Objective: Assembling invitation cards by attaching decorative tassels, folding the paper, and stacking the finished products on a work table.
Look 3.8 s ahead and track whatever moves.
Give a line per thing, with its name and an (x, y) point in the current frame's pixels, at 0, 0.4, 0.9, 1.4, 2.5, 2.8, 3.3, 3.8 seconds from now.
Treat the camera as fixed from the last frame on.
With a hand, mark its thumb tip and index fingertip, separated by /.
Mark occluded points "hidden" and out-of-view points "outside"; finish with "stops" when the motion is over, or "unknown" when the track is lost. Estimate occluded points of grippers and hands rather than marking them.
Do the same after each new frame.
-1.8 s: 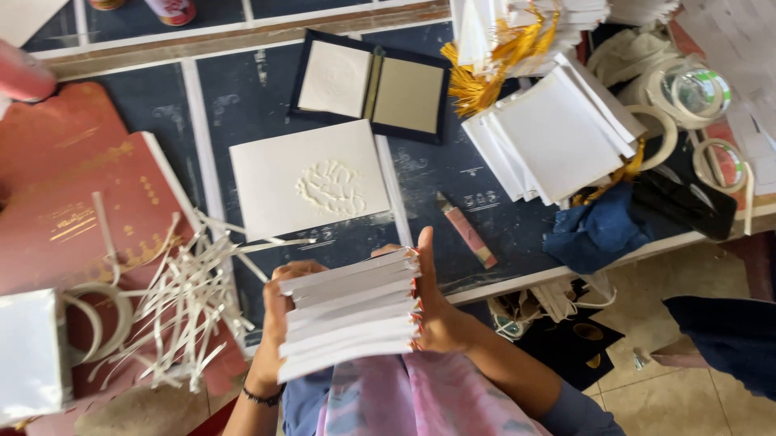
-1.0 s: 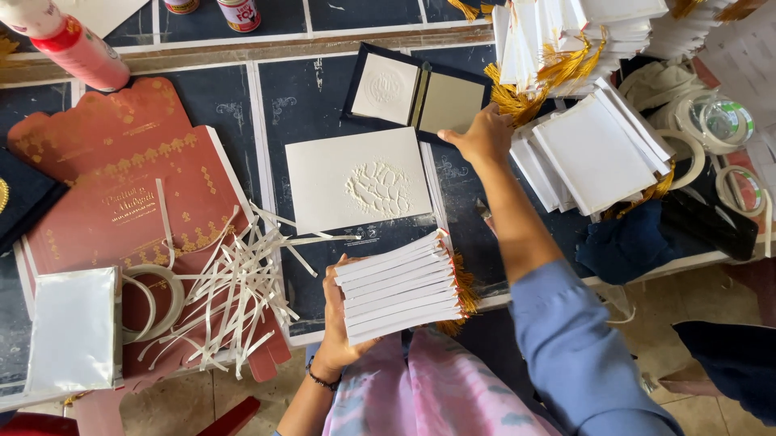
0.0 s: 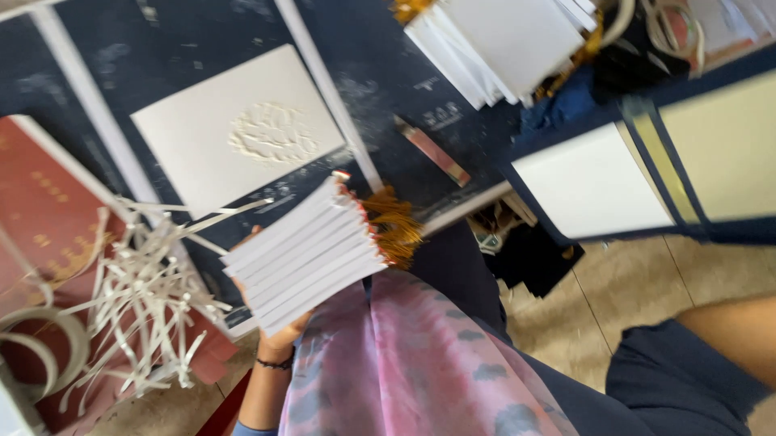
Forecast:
stack of white booklets with gold tassels: (309, 254) (284, 250) (317, 251) (321, 251) (316, 255) stops
navy hardcover invitation cover: (661, 172) (643, 255) (558, 252) (555, 241) stops
left hand: (240, 278)/(295, 250) (252, 291)/(290, 246) (304, 326)/(252, 262) (341, 298)/(252, 231) (318, 312)/(253, 249) (311, 318)/(249, 252) (275, 292)/(257, 242) (284, 285)/(250, 230)
right hand: (716, 119)/(749, 94) (695, 251)/(705, 243) (601, 256)/(601, 245) (368, 306)/(341, 162) (352, 182)/(346, 181) (354, 175)/(353, 180) (358, 171)/(361, 175) (349, 184)/(356, 190)

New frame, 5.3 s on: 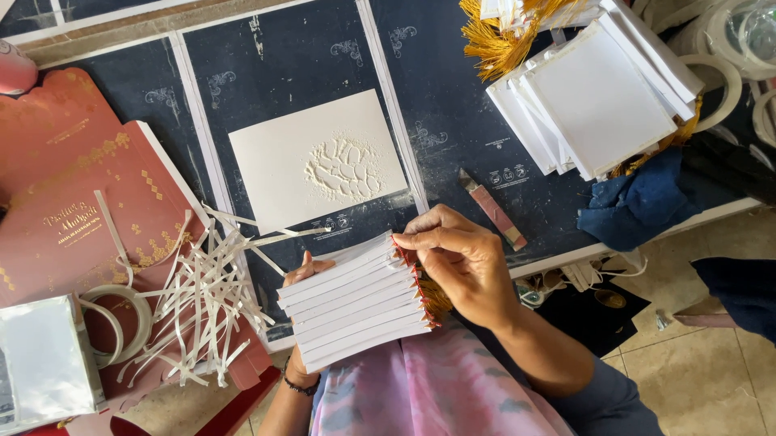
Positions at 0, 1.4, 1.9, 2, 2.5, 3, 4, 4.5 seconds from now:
stack of white booklets with gold tassels: (355, 300) (361, 288) (362, 288) (363, 288) (360, 286) stops
left hand: (351, 324)/(282, 243) (354, 346)/(335, 318) (352, 343)/(333, 314) (352, 343)/(337, 318) (350, 343)/(341, 322) (349, 339)/(340, 319) (348, 342)/(339, 323) (335, 335)/(288, 318)
right hand: (417, 245)/(397, 242) (439, 296)/(434, 285) (440, 304)/(438, 303) (442, 304)/(437, 304) (440, 297)/(439, 297) (442, 297)/(439, 294) (437, 286)/(437, 292) (446, 290)/(441, 280)

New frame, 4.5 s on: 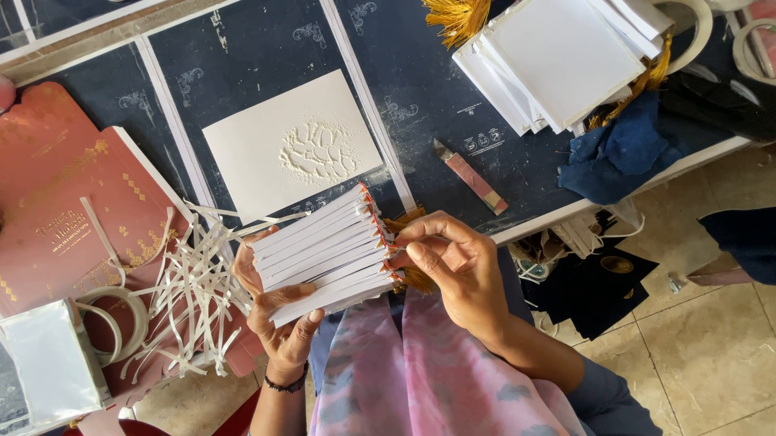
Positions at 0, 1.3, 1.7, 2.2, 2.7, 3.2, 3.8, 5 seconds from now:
left hand: (317, 312)/(262, 296) (317, 306)/(307, 291) (318, 305)/(308, 289) (316, 305)/(307, 289) (316, 304)/(305, 290) (317, 304)/(288, 288) (323, 308)/(276, 304) (337, 299)/(339, 274)
right hand: (408, 250)/(404, 241) (404, 248)/(406, 263) (400, 258)/(400, 261) (406, 250)/(397, 256) (400, 258)/(398, 256) (422, 252)/(402, 253) (400, 293)/(393, 283) (371, 280)/(352, 208)

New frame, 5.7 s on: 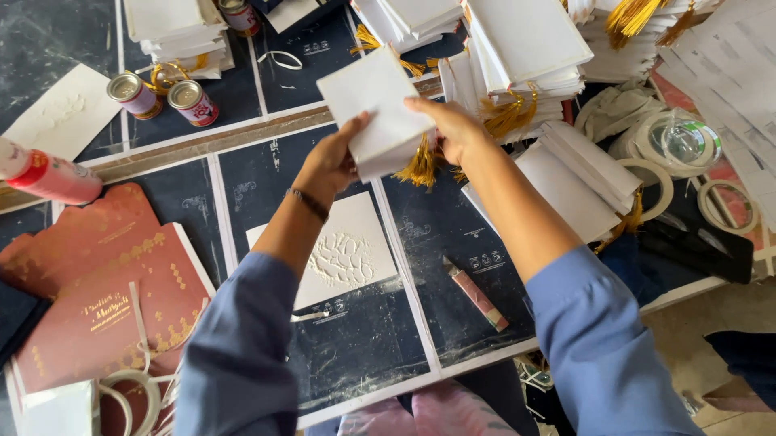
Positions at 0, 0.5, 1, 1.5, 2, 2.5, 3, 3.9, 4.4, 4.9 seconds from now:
stack of white booklets with gold tassels: (376, 111) (394, 108) (392, 110) (392, 110) (394, 108) (389, 110) (393, 109) (388, 114) (386, 116) (362, 110)
left hand: (368, 116)/(371, 141) (391, 109)/(375, 134) (372, 80)/(356, 119) (384, 110)/(356, 91) (399, 127)/(353, 95) (368, 108)/(350, 111) (372, 105)/(358, 112) (362, 102)/(351, 110) (351, 109)/(355, 117) (338, 104)/(344, 112)
right hand: (398, 104)/(416, 116) (425, 106)/(429, 116) (500, 171)/(486, 151) (441, 180)/(463, 151) (433, 175)/(429, 177) (441, 146)/(451, 127) (452, 126)/(452, 128) (460, 125)/(447, 126) (449, 120)/(454, 121) (434, 106)/(441, 111)

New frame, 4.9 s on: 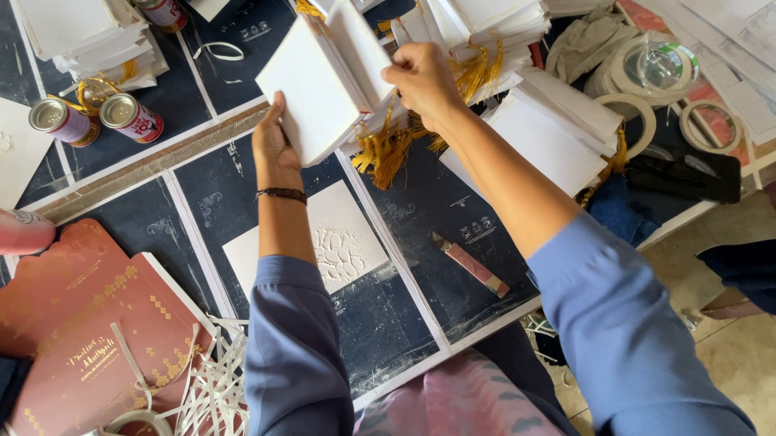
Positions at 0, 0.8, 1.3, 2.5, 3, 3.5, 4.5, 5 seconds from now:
stack of white booklets with gold tassels: (312, 92) (349, 90) (360, 128) stops
white booklet with gold tassel: (361, 51) (624, 174) (459, 310) (398, 360) (394, 348) (396, 360) (411, 376) (411, 376)
small red and white binding scrap: hidden hidden hidden (462, 337) (605, 291) (503, 289) (523, 268) (511, 261)
left hand: (282, 90)/(293, 98) (319, 77)/(302, 84) (418, 320)/(413, 260) (377, 380)/(369, 380) (367, 368)/(358, 361) (375, 331)/(363, 322) (331, 99)/(313, 115) (326, 113)/(312, 116)
right hand: (386, 74)/(394, 79) (725, 221)/(715, 220) (521, 317)/(508, 310) (467, 341)/(466, 338) (604, 293)/(606, 291) (504, 291)/(505, 290) (507, 264)/(510, 273) (508, 267)/(514, 266)

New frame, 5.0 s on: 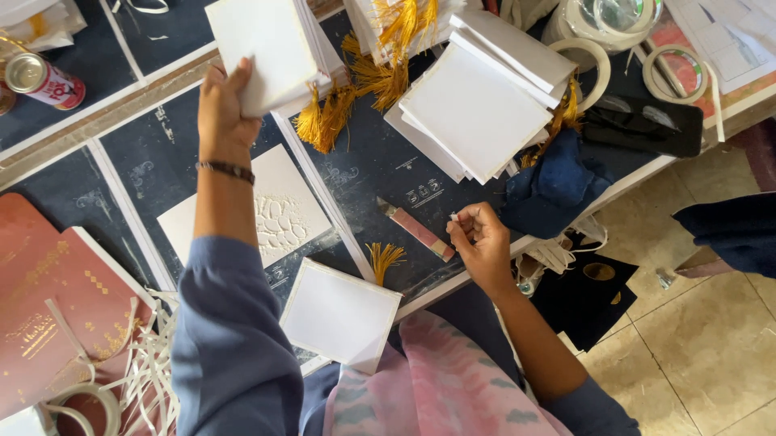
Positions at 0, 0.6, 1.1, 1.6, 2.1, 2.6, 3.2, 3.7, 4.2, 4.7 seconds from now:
small bundle of white tasseled booklets: (267, 51) (290, 210) (285, 264) (312, 306) (316, 283) (231, 379) (224, 394) (309, 319) (319, 317) (322, 317)
white booklet with taped edges: hidden (309, 214) (312, 260) (345, 295) (444, 246) (435, 264) (458, 258) (468, 259) (466, 260) (460, 262)
small red and white binding scrap: (453, 218) (329, 235) (335, 269) (365, 284) (541, 234) (499, 242) (531, 242) (543, 246) (541, 245) (530, 245)
left hand: (247, 59)/(236, 64) (275, 240)/(284, 203) (275, 286)/(275, 247) (296, 328)/(293, 283) (261, 334)/(259, 298) (260, 351)/(264, 319) (239, 363)/(246, 358) (281, 341)/(272, 316) (303, 345)/(293, 341) (322, 371)/(294, 343)
right hand: (450, 224)/(457, 223) (315, 287)/(341, 237) (335, 325)/(337, 277) (382, 341)/(371, 290) (524, 303)/(552, 241) (492, 288)/(506, 245) (524, 288)/(535, 246) (535, 290)/(546, 248) (534, 290)/(544, 248) (525, 292)/(538, 250)

